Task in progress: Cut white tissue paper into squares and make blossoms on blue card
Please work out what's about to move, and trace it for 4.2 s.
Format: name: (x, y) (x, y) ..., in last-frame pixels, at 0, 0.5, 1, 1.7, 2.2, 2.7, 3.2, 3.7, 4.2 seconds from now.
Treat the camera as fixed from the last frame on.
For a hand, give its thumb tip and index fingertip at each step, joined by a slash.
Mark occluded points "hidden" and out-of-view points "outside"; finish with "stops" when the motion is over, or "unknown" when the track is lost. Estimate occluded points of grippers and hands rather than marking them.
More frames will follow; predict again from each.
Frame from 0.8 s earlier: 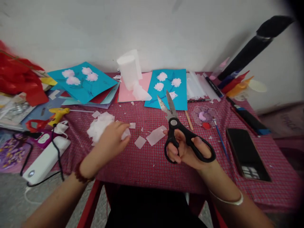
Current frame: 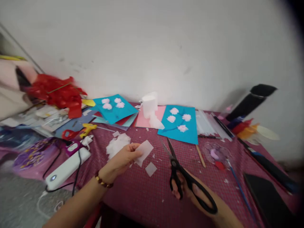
black-handled scissors: (179, 170) (127, 170) (125, 163) (131, 160) (130, 164) (130, 162) (131, 165) stops
white tissue paper strip: (144, 152) (105, 155) (104, 149) (103, 148) (110, 152) (112, 150) (104, 149) (106, 150) (107, 149)
left hand: (146, 154)/(146, 153) (110, 156)/(112, 161) (112, 148)/(113, 155) (109, 151)/(108, 153) (116, 152)/(115, 154) (117, 151)/(115, 154) (111, 149)/(110, 149) (113, 150)/(113, 150) (113, 149)/(112, 152)
right hand: (193, 184)/(171, 170) (128, 181)/(126, 176) (122, 170)/(123, 165) (132, 164)/(132, 170) (130, 170)/(130, 174) (130, 165)/(132, 171) (131, 171)/(133, 176) stops

